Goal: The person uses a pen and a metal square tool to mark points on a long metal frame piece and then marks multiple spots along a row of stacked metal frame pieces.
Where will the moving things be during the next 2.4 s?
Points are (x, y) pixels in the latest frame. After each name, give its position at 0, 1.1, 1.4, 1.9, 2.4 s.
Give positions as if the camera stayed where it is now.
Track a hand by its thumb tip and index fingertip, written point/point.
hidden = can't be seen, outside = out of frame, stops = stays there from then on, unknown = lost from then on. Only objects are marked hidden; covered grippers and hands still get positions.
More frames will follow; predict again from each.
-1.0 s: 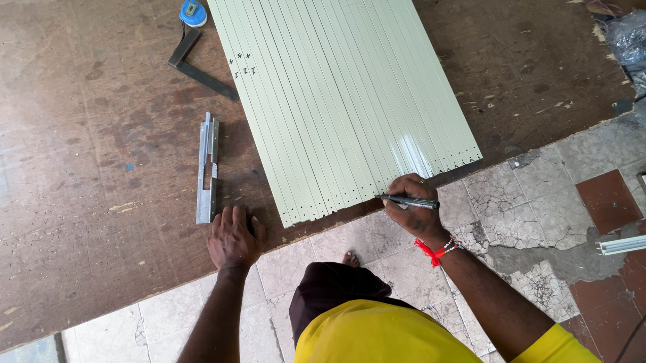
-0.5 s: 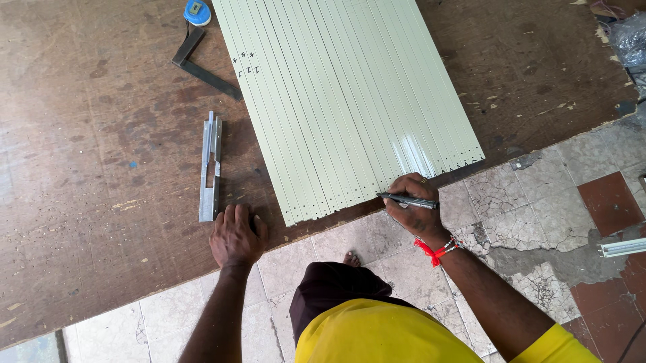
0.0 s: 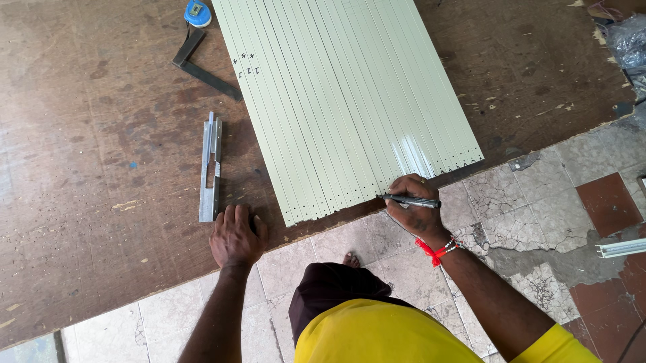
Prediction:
black and grey marker pen: (411, 201) (400, 200) (399, 201) (400, 201) (392, 204)
right hand: (388, 200)/(393, 196) (381, 202)/(386, 198) (378, 201)/(384, 198) (380, 201)/(386, 198) (373, 204)/(378, 203)

